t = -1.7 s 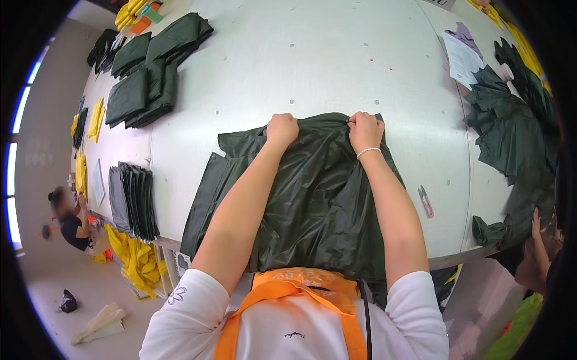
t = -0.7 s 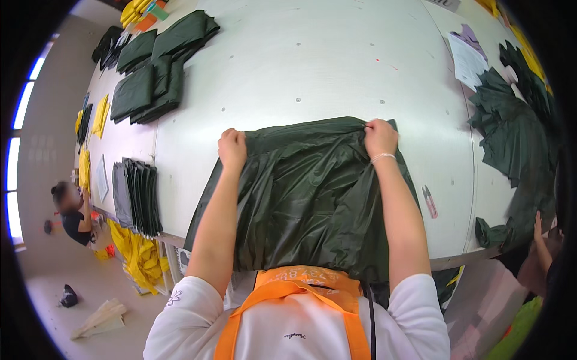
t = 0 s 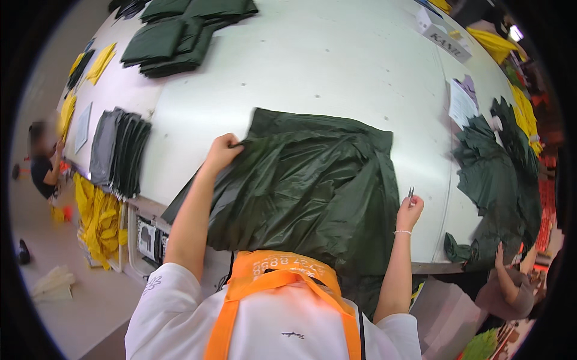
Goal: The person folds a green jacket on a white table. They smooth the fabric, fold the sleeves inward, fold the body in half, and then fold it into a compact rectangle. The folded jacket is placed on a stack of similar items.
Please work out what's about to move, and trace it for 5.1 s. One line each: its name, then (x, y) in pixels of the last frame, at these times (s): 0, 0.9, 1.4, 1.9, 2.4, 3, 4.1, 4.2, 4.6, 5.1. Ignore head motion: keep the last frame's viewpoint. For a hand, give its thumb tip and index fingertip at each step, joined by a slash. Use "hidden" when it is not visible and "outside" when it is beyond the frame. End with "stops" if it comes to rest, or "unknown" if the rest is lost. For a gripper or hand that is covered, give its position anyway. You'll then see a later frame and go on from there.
dark green rain jacket: (307, 184) (288, 210) (285, 215) (274, 220) (267, 220) (267, 221) (267, 221) (268, 221) (266, 217) (275, 219)
small pink thread snips: (411, 197) (262, 128) (257, 147) (251, 167) (233, 173) (235, 172) (230, 181) (230, 181) (233, 167) (223, 169)
left hand: (240, 149)/(233, 149) (248, 181)/(235, 164) (245, 183)/(237, 161) (230, 172)/(221, 159) (225, 171)/(217, 158) (223, 172)/(214, 158) (218, 166)/(210, 154) (219, 167)/(211, 155) (224, 170)/(209, 159) (227, 168)/(210, 163)
right hand: (405, 197)/(413, 196) (258, 135)/(264, 134) (257, 126)/(261, 129) (251, 171)/(256, 155) (245, 170)/(245, 163) (245, 168)/(246, 159) (241, 178)/(243, 168) (241, 177)/(243, 168) (244, 164)/(246, 153) (237, 162)/(242, 154)

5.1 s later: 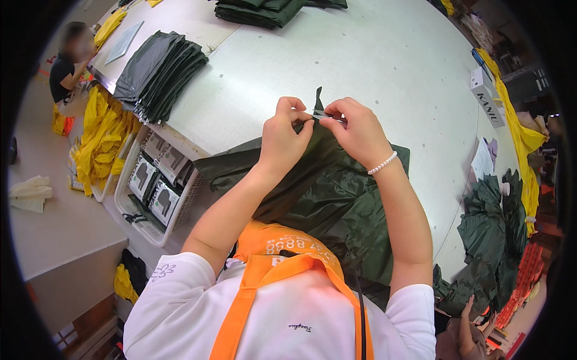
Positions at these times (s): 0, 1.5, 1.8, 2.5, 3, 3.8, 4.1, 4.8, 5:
dark green rain jacket: (325, 189) (306, 164) (320, 208) (326, 329) (383, 174) (323, 138) (323, 138) (332, 137) (329, 137)
small pink thread snips: (328, 117) (436, 237) (436, 237) (436, 237) (436, 237) (436, 237) (432, 237) (346, 217) (342, 214)
left hand: (311, 122)/(299, 110) (381, 182)/(367, 164) (380, 276)/(374, 267) (263, 309)/(272, 311) unknown
right hand: (326, 120)/(332, 116) (377, 184)/(382, 174) (382, 217)/(388, 201) outside unknown

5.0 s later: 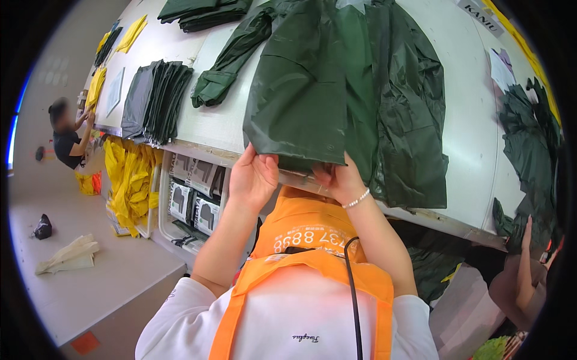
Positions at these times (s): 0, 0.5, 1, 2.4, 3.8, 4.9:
dark green rain jacket: (338, 94) (346, 98) (350, 100) (367, 89) (350, 92) (358, 71)
small pink thread snips: (370, 158) (349, 146) (363, 172) hidden hidden (360, 92)
left hand: (249, 141)/(261, 134) (318, 176)/(325, 175) (343, 170)/(345, 170) (219, 106)/(214, 102) (226, 103)/(219, 97) (345, 80)/(353, 77)
right hand: (336, 140)/(317, 146) (337, 140)/(336, 145) (358, 177)/(368, 167) (262, 101)/(263, 91) (264, 91)/(269, 86) (363, 98)/(360, 100)

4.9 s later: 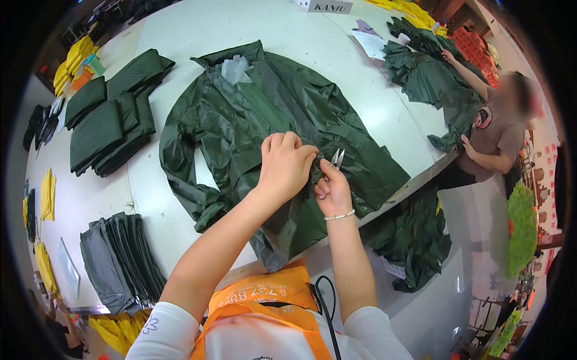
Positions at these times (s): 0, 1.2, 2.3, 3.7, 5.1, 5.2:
dark green rain jacket: (275, 130) (269, 117) (275, 152) (257, 156) (258, 165) (258, 167)
small pink thread snips: (335, 162) (321, 128) (387, 187) (264, 239) (232, 247) (230, 248)
left hand: (311, 156)/(314, 150) (304, 126)/(305, 125) (205, 221)/(188, 211) (186, 243)/(177, 241) (204, 252)/(197, 254) (206, 251)/(200, 253)
right hand: (325, 159)/(324, 163) (311, 129)/(312, 132) (369, 185)/(369, 181) (252, 233)/(259, 237) (227, 253)/(230, 242) (226, 256)/(229, 244)

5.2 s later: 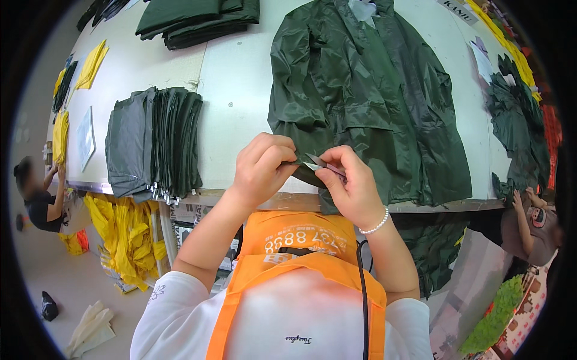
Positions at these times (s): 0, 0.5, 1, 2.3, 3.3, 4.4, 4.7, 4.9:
dark green rain jacket: (370, 103) (401, 116) (408, 131) (463, 131) (450, 125) (424, 129) (445, 132) (455, 132)
small pink thread snips: (325, 166) (401, 178) hidden hidden (503, 160) (484, 178) (495, 187) (492, 192)
left hand: (289, 158)/(288, 156) (255, 186)/(258, 161) (424, 203)/(431, 178) (483, 167)/(485, 159) (482, 178)/(479, 148) (461, 151)/(459, 147) (469, 168)/(465, 166) (476, 174)/(484, 163)
right hand: (317, 173)/(326, 162) (393, 176)/(401, 170) (446, 169)/(442, 159) (474, 182)/(469, 183) (507, 161)/(493, 149) (473, 184)/(478, 178) (485, 179)/(492, 185) (484, 185)/(490, 192)

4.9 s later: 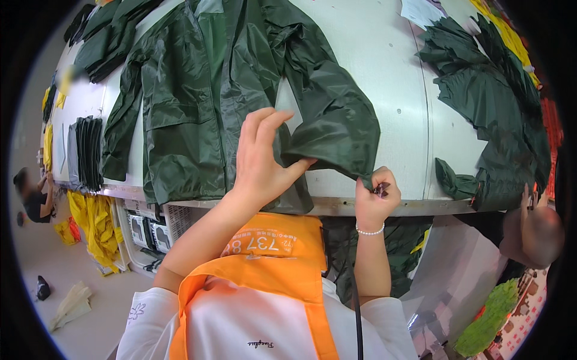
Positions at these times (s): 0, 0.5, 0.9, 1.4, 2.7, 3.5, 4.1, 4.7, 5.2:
dark green rain jacket: (221, 99) (221, 100) (225, 102) (213, 105) (145, 176) (204, 145) (211, 145) (206, 152) (198, 159)
small pink thread snips: (381, 190) (401, 201) (372, 191) (406, 114) hidden hidden (380, 163) stops
left hand: (302, 155)/(294, 132) (313, 170)/(316, 166) (325, 174)/(320, 170) (256, 206)/(252, 202) (58, 188)/(64, 180) (214, 202)/(217, 209) (218, 211)/(220, 212) (215, 214)/(215, 213) (199, 217)/(204, 219)
right hand: (362, 176)/(372, 188) (373, 182)/(385, 197) (367, 192)/(374, 182) (406, 117)/(411, 114) (393, 72)/(406, 75) (227, 208)/(238, 207) (245, 221)/(251, 220) (219, 226)/(220, 229) (212, 224)/(213, 225)

